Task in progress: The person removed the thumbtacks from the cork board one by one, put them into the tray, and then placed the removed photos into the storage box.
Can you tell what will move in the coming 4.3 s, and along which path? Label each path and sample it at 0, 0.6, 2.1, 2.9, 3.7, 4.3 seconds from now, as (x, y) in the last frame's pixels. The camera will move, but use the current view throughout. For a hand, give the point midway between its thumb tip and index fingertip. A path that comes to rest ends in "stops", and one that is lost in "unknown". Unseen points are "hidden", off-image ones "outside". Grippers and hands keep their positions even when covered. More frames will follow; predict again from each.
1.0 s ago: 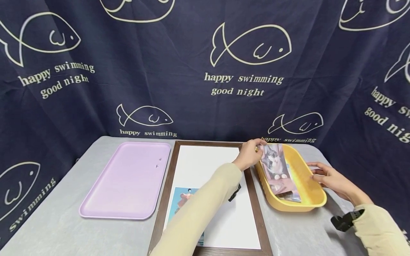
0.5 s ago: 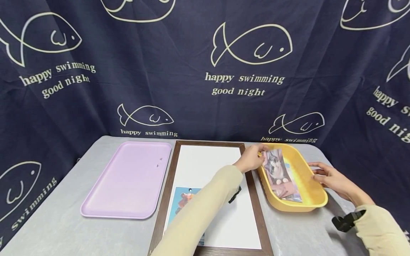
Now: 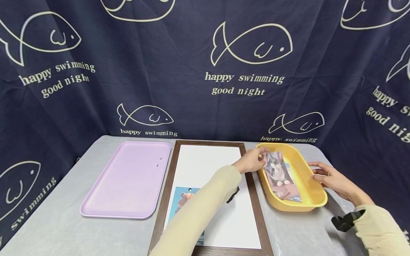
left hand: (271, 156) (273, 159) (259, 160) (240, 163) (224, 170) (217, 174)
right hand: (313, 173) (313, 173) (312, 171) (307, 162) (280, 168) (257, 177)

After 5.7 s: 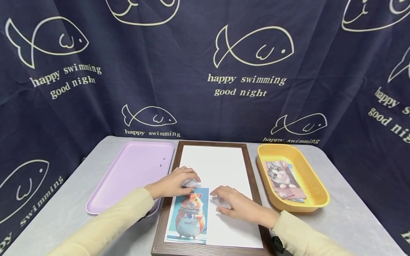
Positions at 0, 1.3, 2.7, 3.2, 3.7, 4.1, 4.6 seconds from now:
right hand: (218, 203) (206, 217) (205, 220) stops

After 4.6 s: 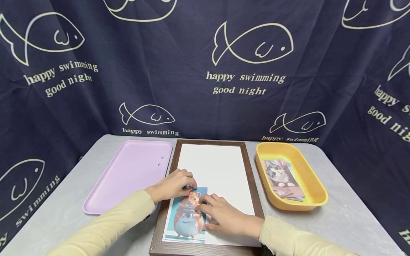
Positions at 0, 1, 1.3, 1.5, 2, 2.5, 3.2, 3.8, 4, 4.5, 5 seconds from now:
small metal thumbtack: (192, 188) (191, 188) (192, 188) (192, 188) (192, 189) (192, 188) (192, 187) (182, 179) (177, 175) (166, 170) (159, 169)
left hand: (197, 191) (197, 190) (197, 190) (197, 190) (198, 190) (198, 190) (197, 189) (187, 181) (182, 177) (171, 171) (163, 170)

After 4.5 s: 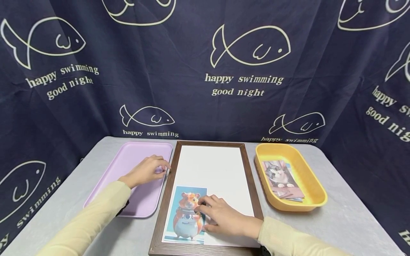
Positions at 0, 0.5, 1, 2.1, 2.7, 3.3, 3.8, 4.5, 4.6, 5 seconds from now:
small metal thumbtack: (165, 171) (158, 170) (157, 172) hidden hidden hidden (156, 173) stops
left hand: (171, 172) (162, 171) (160, 172) (164, 170) (174, 175) (183, 184) (187, 189) (189, 192) stops

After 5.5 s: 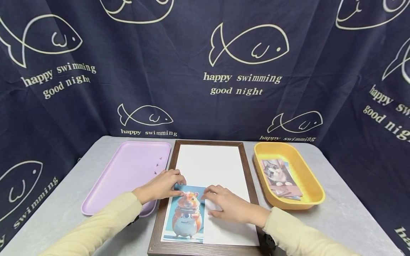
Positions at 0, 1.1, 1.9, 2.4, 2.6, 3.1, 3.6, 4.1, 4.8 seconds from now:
blue hamster photo: (185, 213) (185, 213) (185, 213) (185, 212) (185, 211) (184, 210) (185, 208) (184, 205) (191, 193)
left hand: (188, 192) (187, 192) (186, 191) (184, 190) (184, 190) (184, 187) (183, 186) (182, 181) (188, 169)
right hand: (209, 207) (243, 175) (270, 164) (286, 161) (291, 160) (304, 161) (309, 165) stops

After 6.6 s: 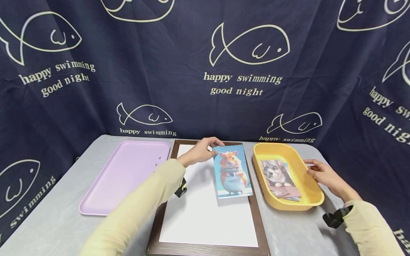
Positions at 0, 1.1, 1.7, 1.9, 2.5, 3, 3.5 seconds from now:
blue hamster photo: (232, 171) (264, 167) (274, 164) (275, 164) (277, 171) (280, 176) (280, 176)
left hand: (224, 150) (253, 145) (264, 143) (265, 143) (269, 153) (269, 158) (270, 159)

